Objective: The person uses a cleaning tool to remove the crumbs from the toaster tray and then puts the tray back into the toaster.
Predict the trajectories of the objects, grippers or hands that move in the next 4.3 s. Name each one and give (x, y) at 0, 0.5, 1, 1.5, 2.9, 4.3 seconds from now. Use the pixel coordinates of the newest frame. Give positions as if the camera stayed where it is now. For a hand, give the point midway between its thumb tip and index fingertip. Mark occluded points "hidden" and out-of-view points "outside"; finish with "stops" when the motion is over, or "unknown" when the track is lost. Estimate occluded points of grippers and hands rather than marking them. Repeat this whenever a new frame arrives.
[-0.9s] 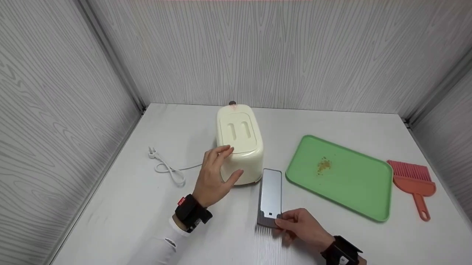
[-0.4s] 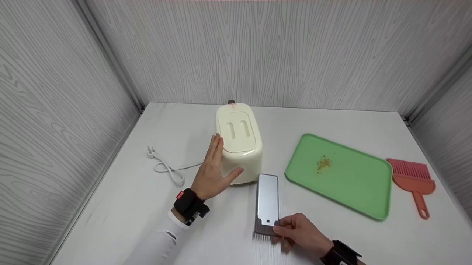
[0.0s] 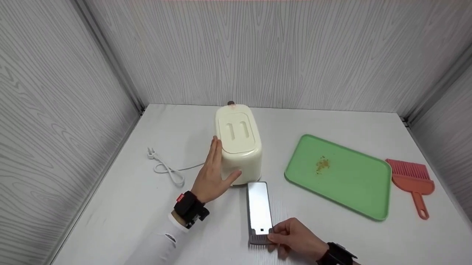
metal crumb tray with gray handle: (259, 213) (253, 214) (251, 213) (250, 210) (248, 202) (245, 196)
right hand: (265, 235) (261, 236) (260, 234) (258, 230) (254, 218) (248, 202)

